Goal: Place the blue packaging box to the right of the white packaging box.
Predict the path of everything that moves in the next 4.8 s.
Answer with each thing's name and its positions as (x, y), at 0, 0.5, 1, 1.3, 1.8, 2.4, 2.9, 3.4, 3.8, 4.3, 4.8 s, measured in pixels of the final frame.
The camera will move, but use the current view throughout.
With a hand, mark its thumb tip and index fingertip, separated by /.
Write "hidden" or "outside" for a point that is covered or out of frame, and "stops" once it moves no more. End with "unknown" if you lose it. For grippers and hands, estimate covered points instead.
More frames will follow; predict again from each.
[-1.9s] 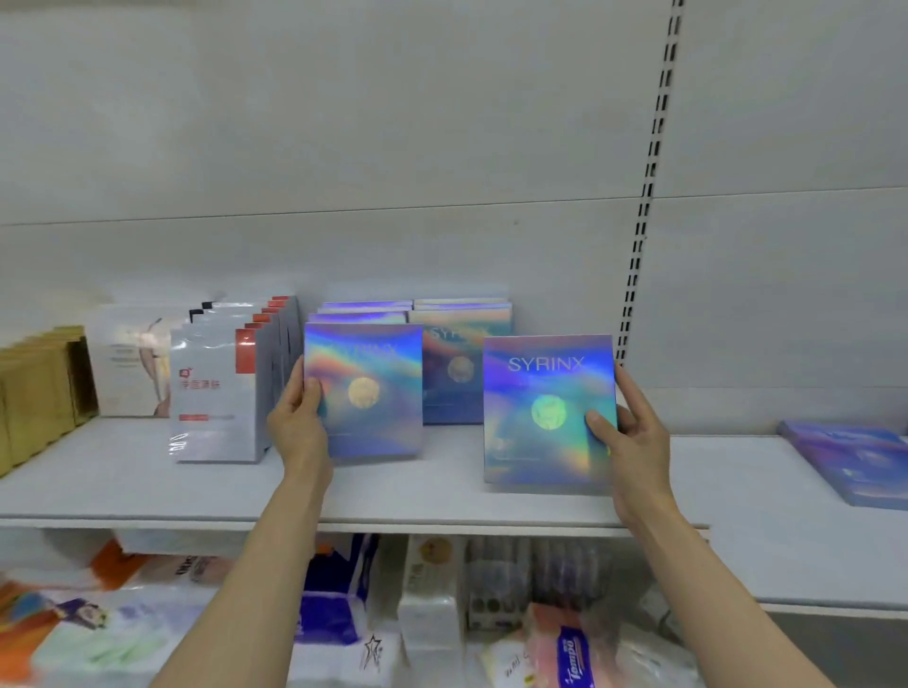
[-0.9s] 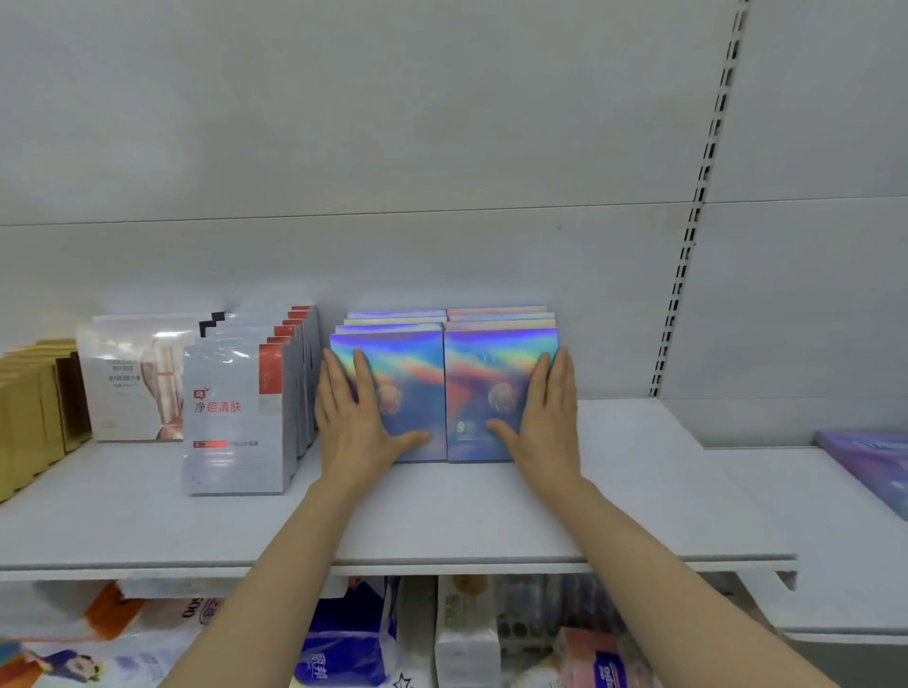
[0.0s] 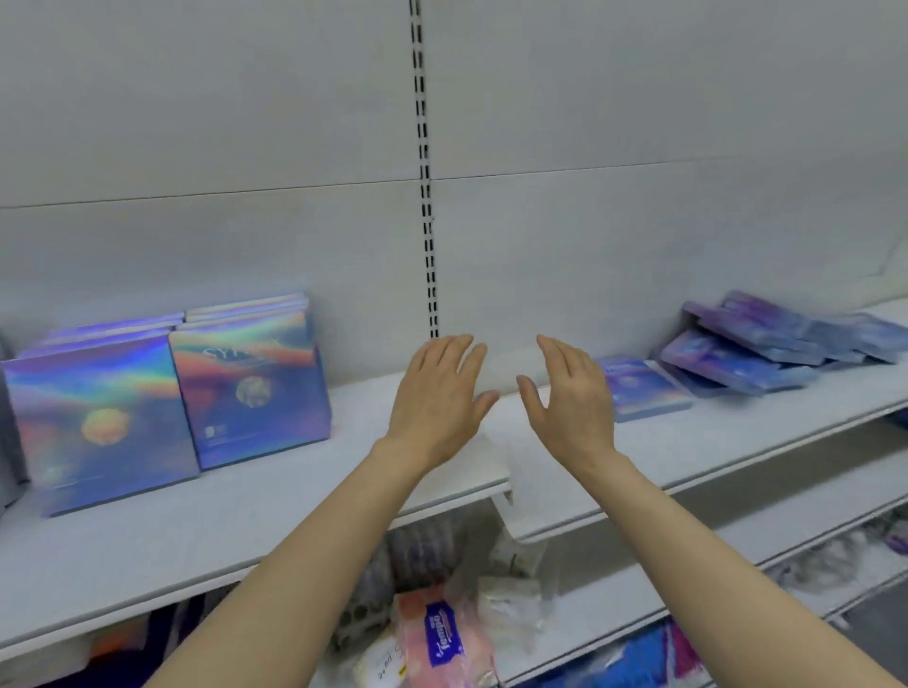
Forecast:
blue holographic SYRINX box: (638, 387) (638, 387) (612, 408) (580, 436) (584, 436) (604, 452) (551, 369) (256, 426) (75, 456) (73, 441) (76, 433)
blue holographic SYRINX box: (717, 360) (717, 360) (717, 360) (714, 360) (699, 415) (687, 421) (638, 380) (434, 390) (326, 417) (275, 397) (275, 398)
left hand: (492, 389)/(475, 344) (649, 408)/(628, 382) (660, 430)/(626, 416) (613, 444)/(557, 429) (624, 424)/(542, 407) (603, 437)/(548, 411) (506, 359)/(485, 325) (172, 422)/(129, 390) outside (155, 450)/outside (157, 463)/(84, 383)
right hand: (526, 377)/(545, 343) (714, 406)/(727, 378) (769, 414)/(768, 375) (763, 420)/(738, 385) (700, 464)/(697, 458) (699, 417)/(729, 398) (674, 370)/(687, 342) (467, 379)/(480, 341) (348, 406)/(365, 364) (294, 386)/(315, 347) (239, 458)/(250, 374)

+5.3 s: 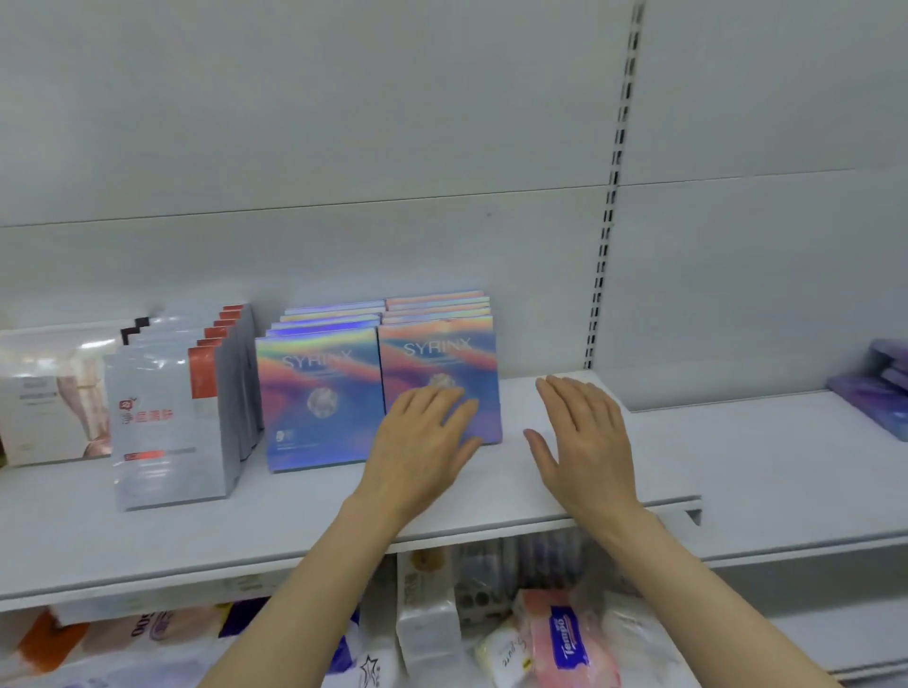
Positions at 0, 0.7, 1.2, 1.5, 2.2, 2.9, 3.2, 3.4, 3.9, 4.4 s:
left hand: (476, 433)/(464, 401) (893, 530)/(857, 508) outside outside outside outside outside outside outside outside
right hand: (536, 422)/(549, 381) outside outside outside outside outside outside outside outside outside

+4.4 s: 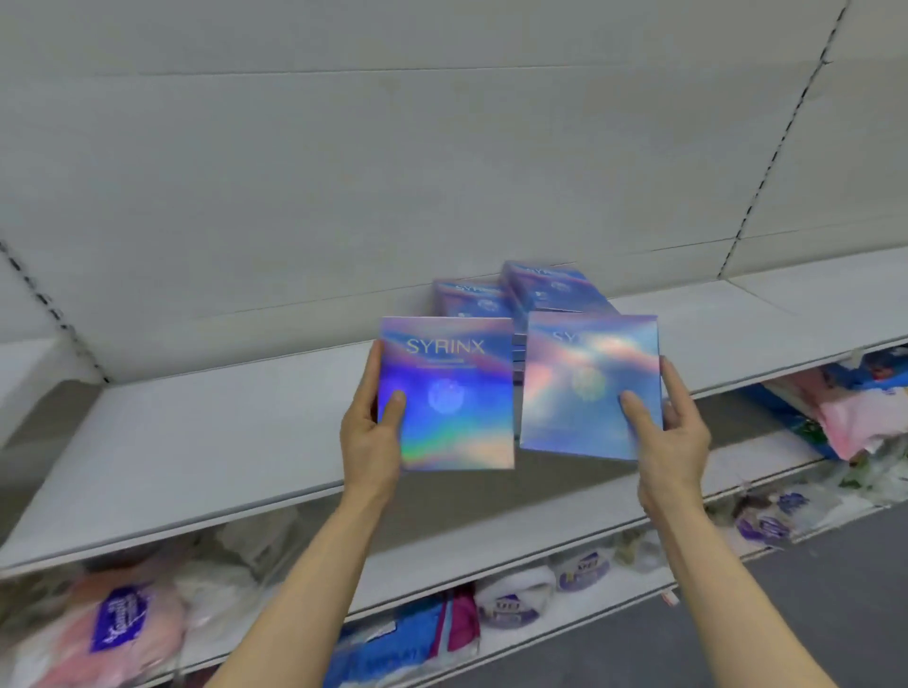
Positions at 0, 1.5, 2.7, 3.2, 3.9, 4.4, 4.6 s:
blue holographic SYRINX box: (445, 393) outside outside outside outside stops
blue holographic SYRINX box: (590, 384) outside outside outside outside stops
left hand: (405, 396)/(377, 345) outside outside outside outside outside (15, 480)/(40, 408)
right hand: (621, 395)/(653, 358) outside outside outside outside outside (75, 486)/(154, 435)

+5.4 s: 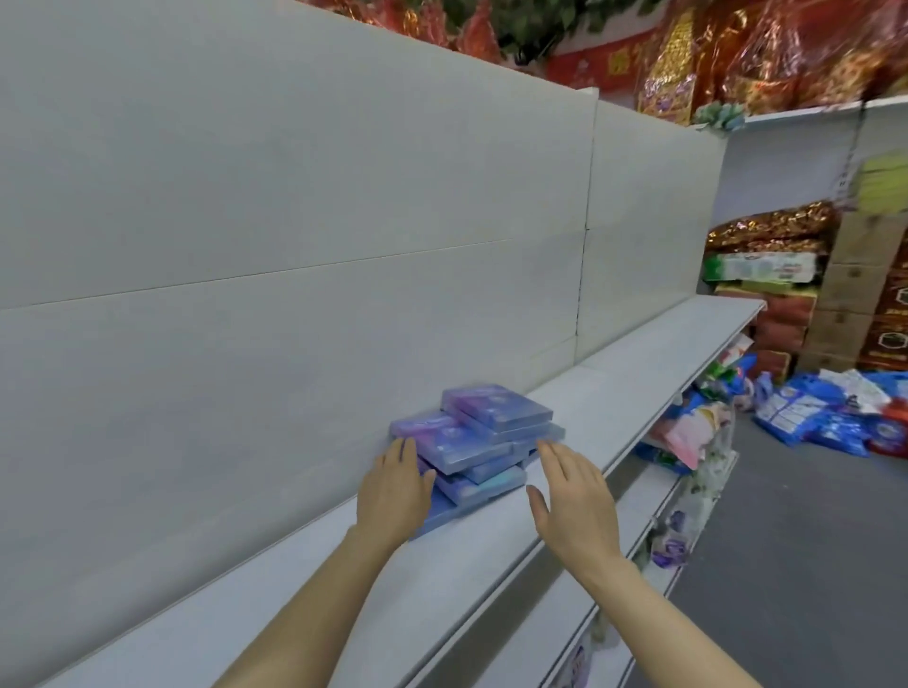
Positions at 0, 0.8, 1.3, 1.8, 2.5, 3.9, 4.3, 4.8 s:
blue holographic SYRINX box: (447, 438) (433, 431) (414, 425) (311, 487) outside hidden hidden hidden
blue holographic SYRINX box: (495, 406) (498, 401) (510, 389) (447, 435) (207, 657) hidden hidden hidden
left hand: (428, 468)/(410, 442) (402, 448)/(390, 421) (384, 459)/(359, 418) (257, 536)/(214, 483) outside unknown
right hand: (535, 501)/(544, 450) (487, 397)/(510, 397) (520, 378)/(533, 377) (475, 422)/(484, 399) (276, 592)/(300, 542) unknown

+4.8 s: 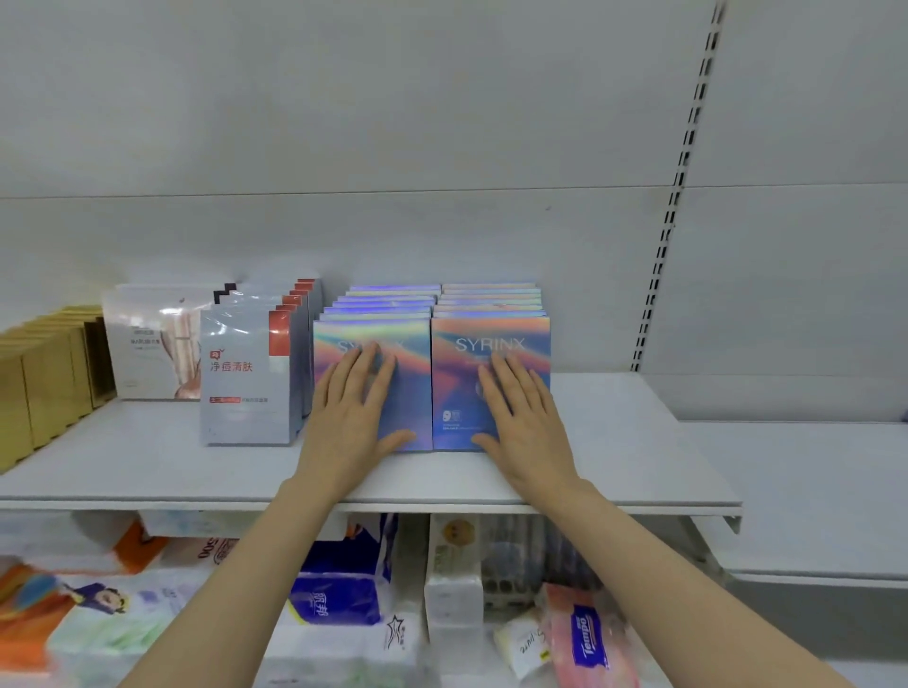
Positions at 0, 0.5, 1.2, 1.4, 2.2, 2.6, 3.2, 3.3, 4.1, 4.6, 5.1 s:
blue holographic SYRINX box: outside outside outside outside outside (887, 462) outside (907, 466) (904, 464) (609, 452) (385, 428)
blue holographic SYRINX box: outside outside outside outside outside outside outside outside outside (783, 467) (548, 442)
left hand: (409, 432)/(386, 356) (618, 421)/(602, 387) outside outside outside outside/(829, 455) outside/(830, 424) outside/(828, 428) (834, 461)/(817, 419) (546, 446)/(538, 409) (332, 423)/(314, 396)
right hand: (480, 434)/(491, 365) (669, 424)/(691, 384) outside outside outside outside outside outside outside (806, 470)/(861, 433) (580, 441)/(618, 404)

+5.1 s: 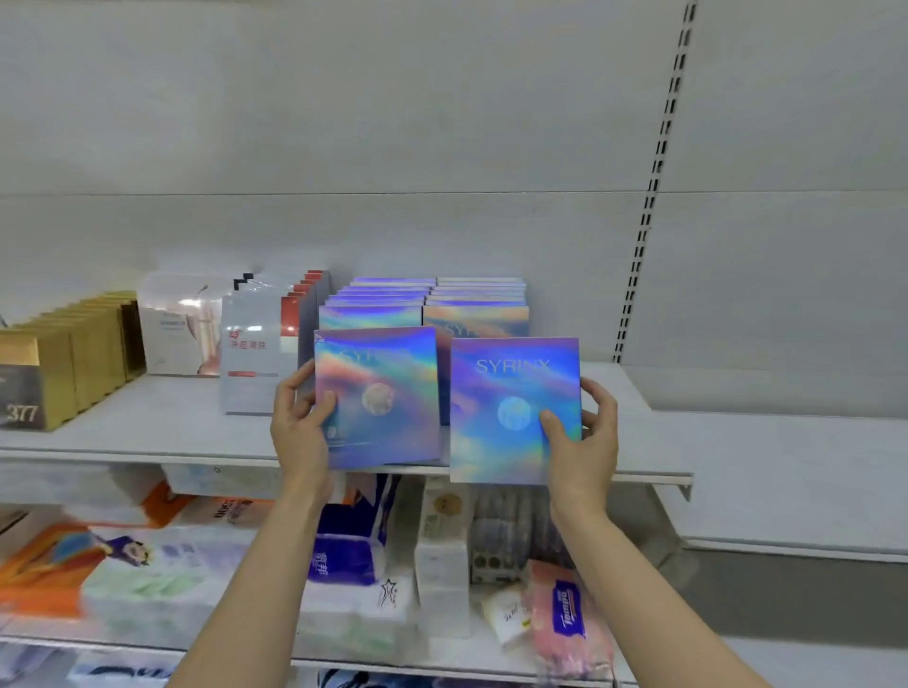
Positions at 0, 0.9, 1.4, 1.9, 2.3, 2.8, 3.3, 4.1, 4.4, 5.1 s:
blue holographic SYRINX box: (377, 397) (364, 370) (365, 371) hidden hidden hidden hidden hidden hidden hidden
blue holographic SYRINX box: (515, 410) (477, 372) (465, 373) stops
blue holographic SYRINX box: outside outside outside outside outside outside (886, 488) (805, 497) (828, 499) (782, 470)
left hand: (332, 391)/(317, 368) (392, 404)/(369, 350) (502, 406)/(499, 374) (810, 472)/(798, 445) outside outside outside outside/(823, 438) outside/(855, 419) (810, 447)/(791, 412)
right hand: (545, 412)/(577, 379) (466, 414)/(478, 357) (568, 415)/(586, 378) (877, 488)/(896, 451) outside outside outside outside outside outside

